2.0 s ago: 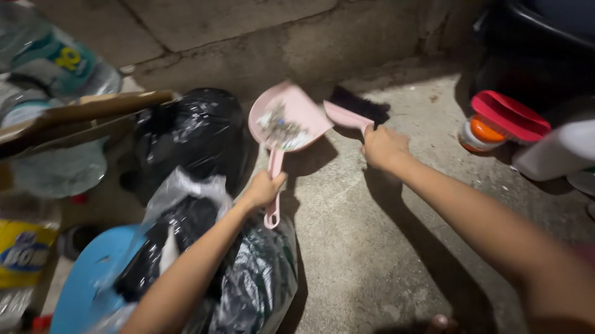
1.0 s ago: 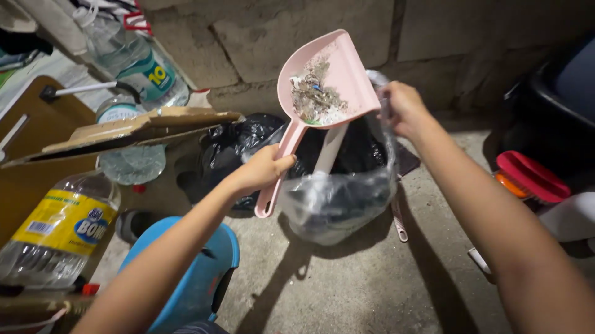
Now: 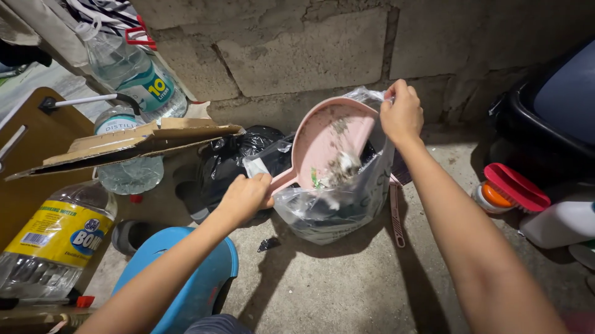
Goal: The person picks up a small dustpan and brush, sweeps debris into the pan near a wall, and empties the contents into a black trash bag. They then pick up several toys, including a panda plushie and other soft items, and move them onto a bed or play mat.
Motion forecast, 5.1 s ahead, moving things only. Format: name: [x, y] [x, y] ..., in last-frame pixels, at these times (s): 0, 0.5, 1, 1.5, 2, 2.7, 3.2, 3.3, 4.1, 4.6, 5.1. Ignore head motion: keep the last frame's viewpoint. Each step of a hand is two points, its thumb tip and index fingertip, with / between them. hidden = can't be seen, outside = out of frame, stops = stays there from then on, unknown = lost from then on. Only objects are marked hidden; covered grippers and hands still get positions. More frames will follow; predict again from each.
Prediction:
pink dustpan: [329, 148] [319, 141] [308, 130] [257, 84] [280, 47] [339, 45] [456, 104] [445, 127] [373, 97] [372, 99] [381, 119]
pink hand brush with black bristles: [397, 186] [397, 186] [397, 186] [397, 186] [397, 186] [397, 186] [397, 186] [400, 183] [421, 159] [499, 94] [375, 115]
clear plastic bag of trash: [335, 195] [329, 189] [328, 184] [328, 180] [344, 170] [334, 163] [312, 150] stops
left hand: [272, 200]/[265, 188] [245, 189]/[244, 174] [231, 175]/[227, 170] [256, 155]/[258, 157] [289, 141]/[281, 136] [325, 135]/[312, 123] [404, 172]/[400, 162] [391, 183]/[388, 169] [358, 165]/[356, 157] [365, 158]/[362, 161] [372, 161]/[389, 178]
right hand: [387, 102]/[389, 96] [380, 101]/[384, 96] [372, 100]/[377, 96] [350, 112]/[357, 106] [399, 79]/[395, 79] [388, 98]/[397, 85] [395, 207]/[397, 210] [377, 212]/[388, 208] [418, 197]/[432, 187] [450, 169]/[469, 167] [370, 177]/[383, 166]

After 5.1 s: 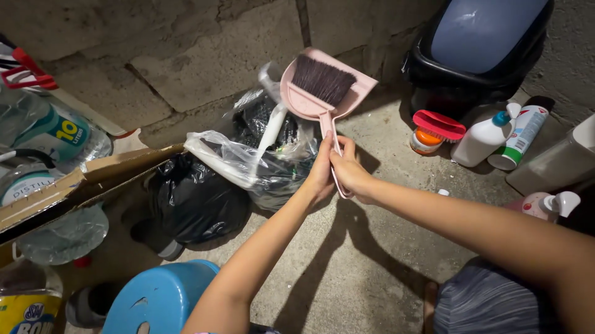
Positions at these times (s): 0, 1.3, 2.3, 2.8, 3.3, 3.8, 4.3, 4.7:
pink dustpan: [324, 95] [310, 114] [371, 29] outside hidden outside outside outside
pink hand brush with black bristles: [320, 89] [293, 119] outside outside hidden hidden outside outside
flattened cardboard box: [84, 187] [84, 187] [84, 187] [84, 187] [84, 187] [84, 187] [78, 177] outside
left hand: [328, 134]/[347, 145] [261, 245]/[263, 238] [268, 102]/[272, 108] outside/[23, 96] unknown
right hand: [331, 149]/[338, 136] [283, 173]/[280, 170] [280, 84]/[282, 78] [83, 48]/[129, 53] unknown

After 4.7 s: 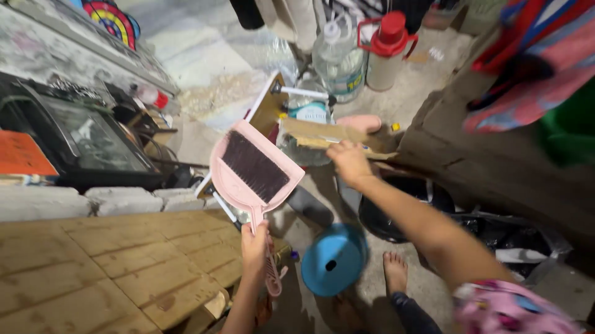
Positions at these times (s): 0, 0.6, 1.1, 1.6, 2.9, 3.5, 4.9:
pink dustpan: [255, 176] [212, 101] [66, 62] outside outside outside outside
pink hand brush with black bristles: [255, 173] [209, 95] [60, 50] outside outside outside outside
flattened cardboard box: [333, 139] [340, 153] [314, 93] outside outside outside outside
left hand: [260, 222]/[264, 221] [236, 162]/[234, 170] [109, 126]/[118, 134] [28, 29]/[49, 48] outside outside outside
right hand: [337, 164]/[330, 156] [374, 109]/[353, 96] outside outside outside outside outside

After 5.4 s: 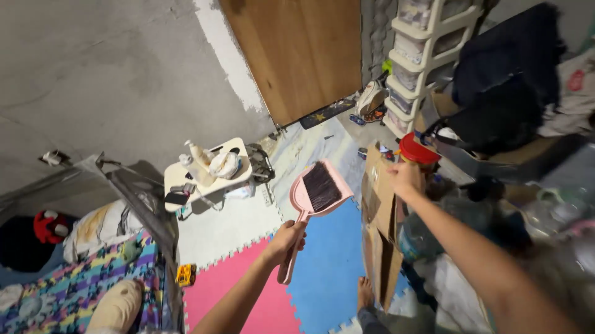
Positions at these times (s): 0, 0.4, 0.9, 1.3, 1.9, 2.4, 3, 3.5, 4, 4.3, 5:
pink dustpan: [316, 193] [315, 114] [315, 63] [304, 56] [258, 86] [252, 100] [270, 129] [275, 153] [288, 176] [284, 172] [284, 172]
pink hand brush with black bristles: [318, 189] [317, 121] [317, 73] [304, 68] [257, 92] [252, 108] [270, 130] [289, 141] [299, 157] stops
flattened cardboard box: [382, 223] [364, 128] [366, 55] [393, 126] stops
small Sprite bottle with yellow cap: [313, 170] [313, 170] [313, 170] [313, 170] [313, 170] [313, 170] [313, 170] [313, 170] [313, 170] [295, 174] [257, 217]
left hand: [303, 222]/[303, 229] [306, 135]/[307, 146] [307, 78]/[308, 90] [305, 74]/[305, 81] [266, 101]/[271, 106] [258, 116]/[263, 121] [275, 139]/[281, 141] [275, 163]/[277, 168] [286, 189]/[287, 192] [293, 184]/[286, 180] [260, 214]/[249, 221]
right hand: [390, 178]/[386, 176] [372, 99]/[369, 99] [384, 49]/[382, 43] [341, 70]/[338, 70] [285, 99]/[287, 97] [279, 133]/[282, 132] [289, 147]/[288, 137] [305, 149]/[308, 150] [315, 172]/[305, 165] [293, 174]/[289, 171] [269, 189]/[269, 188]

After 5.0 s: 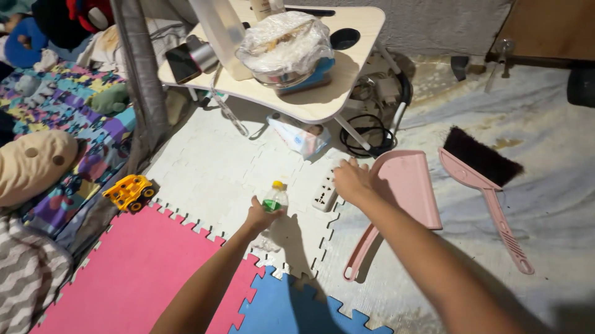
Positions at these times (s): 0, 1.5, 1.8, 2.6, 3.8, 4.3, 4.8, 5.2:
pink dustpan: [403, 193] [428, 160] [446, 143] [464, 121] [455, 132] [460, 117] [469, 138] [482, 146]
pink hand brush with black bristles: [476, 167] [476, 167] [477, 163] [470, 153] [520, 151] [476, 122] [442, 119] [448, 109]
small Sprite bottle with yellow cap: [272, 212] [292, 223] stops
left hand: [281, 210]/[259, 202] [379, 209]/[369, 203] [377, 189]/[368, 184] [374, 168]/[369, 169] [365, 176]/[363, 179] [373, 170]/[371, 173] [397, 190]/[391, 195] [410, 202]/[405, 211]
right hand: [336, 183]/[340, 179] [475, 190]/[479, 183] [514, 237]/[514, 230] [526, 209]/[516, 214] outside [515, 157]/[518, 162] [488, 150]/[485, 150] [496, 138]/[496, 145]

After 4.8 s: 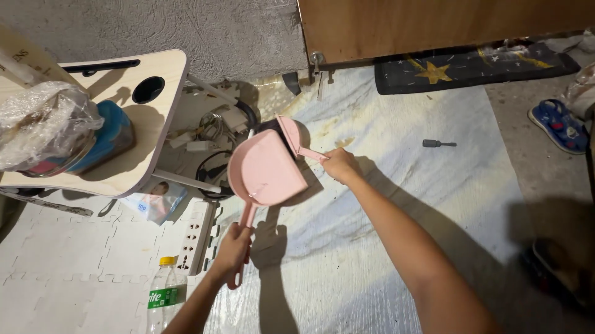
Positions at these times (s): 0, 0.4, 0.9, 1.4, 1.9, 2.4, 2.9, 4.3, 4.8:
pink dustpan: [265, 171] [273, 178] [254, 192] [270, 204] [264, 229] [269, 230] [270, 228] [346, 185] [345, 141]
pink hand brush with black bristles: [288, 135] [285, 127] [251, 127] [301, 105] [327, 122] [285, 232] [284, 228] [458, 87] [435, 98]
left hand: [250, 229]/[248, 235] [263, 238]/[263, 247] [248, 261]/[251, 268] [257, 266]/[255, 275] [257, 289]/[255, 296] [275, 286]/[267, 293] [272, 289]/[265, 293] [326, 235]/[319, 241] [326, 181]/[316, 186]
right hand: [321, 159]/[322, 159] [318, 149]/[321, 155] [310, 147]/[309, 145] [335, 124]/[331, 120] [398, 143]/[383, 132] [361, 260]/[341, 241] [364, 261]/[350, 240] [505, 145]/[507, 149] [482, 136]/[468, 126]

